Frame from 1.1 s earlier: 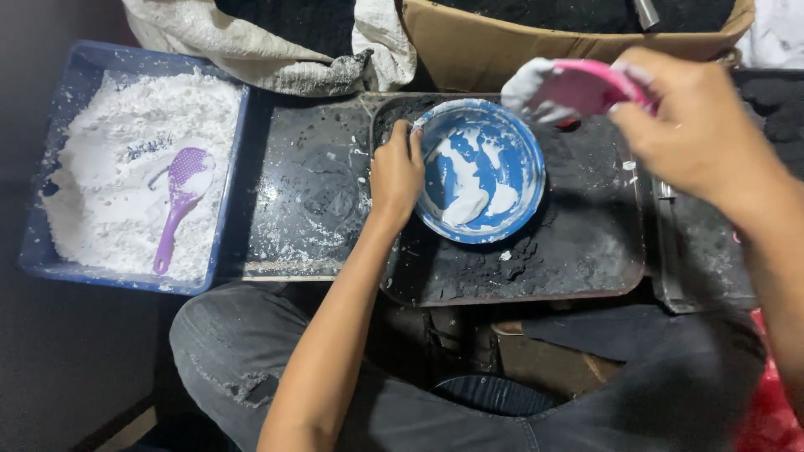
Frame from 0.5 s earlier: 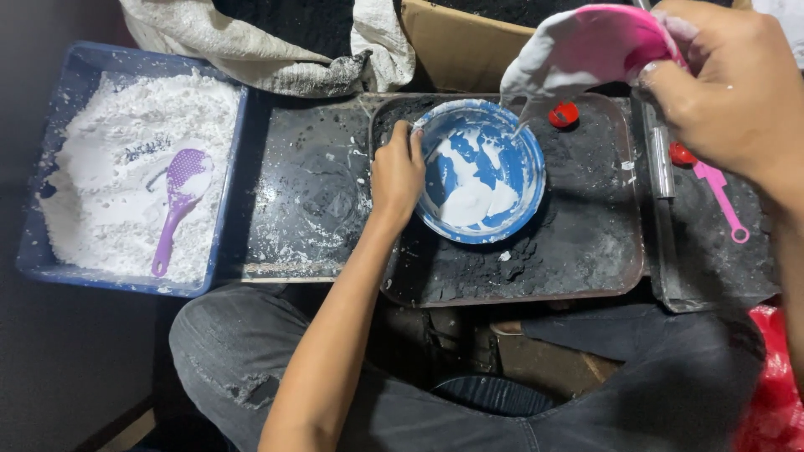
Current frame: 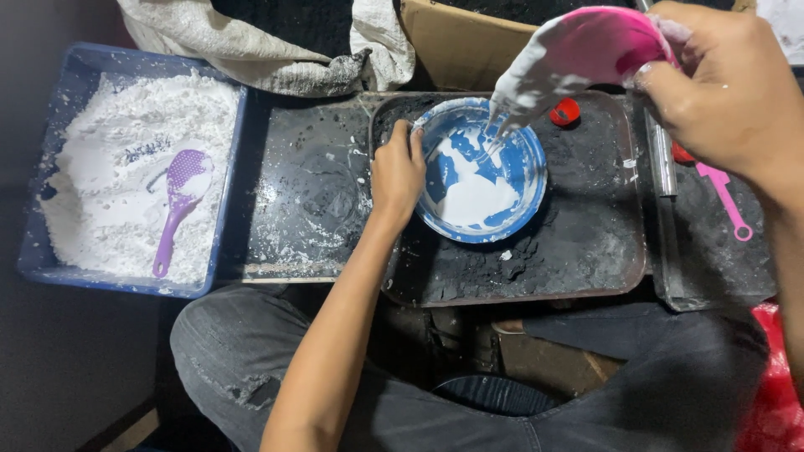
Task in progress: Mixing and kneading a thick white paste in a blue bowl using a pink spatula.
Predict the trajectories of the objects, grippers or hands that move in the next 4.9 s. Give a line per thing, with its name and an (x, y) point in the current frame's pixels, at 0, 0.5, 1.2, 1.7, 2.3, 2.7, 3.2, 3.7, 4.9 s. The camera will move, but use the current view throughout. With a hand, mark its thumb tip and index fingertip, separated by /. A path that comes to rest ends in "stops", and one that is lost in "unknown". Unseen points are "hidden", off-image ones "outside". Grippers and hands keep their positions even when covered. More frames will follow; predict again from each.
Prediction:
pink plastic spatula: (632, 49) (625, 61) (623, 62) (605, 87) (595, 102) (588, 108) (580, 113) (578, 116) (491, 183)
left hand: (415, 134)/(411, 129) (492, 147)/(489, 91) (489, 148)/(483, 135) (482, 145)/(469, 133) (479, 160)/(468, 152) (465, 163)/(467, 159) (469, 170)/(458, 163) (472, 171)/(462, 160) (443, 153)/(446, 119)
right hand: (646, 67)/(656, 86) (639, 77)/(647, 91) (636, 80)/(638, 92) (623, 101)/(615, 103) (618, 114)/(617, 124) (608, 119)/(612, 127) (599, 122)/(606, 135) (596, 128)/(605, 137) (488, 188)/(480, 169)

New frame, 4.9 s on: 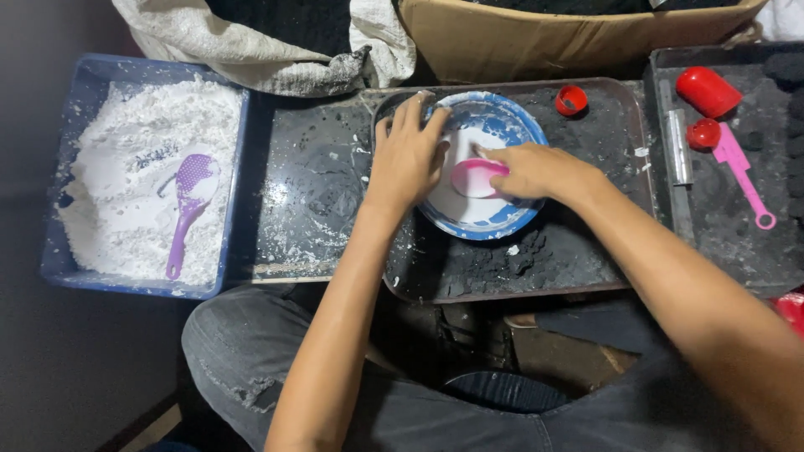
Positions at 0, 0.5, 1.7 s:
pink plastic spatula: (495, 178) (488, 183) (487, 192)
left hand: (446, 150)/(447, 115) (431, 163)/(436, 116) (441, 158)/(435, 141)
right hand: (492, 184)/(484, 164) (480, 191)/(478, 169) (483, 202)/(486, 177)

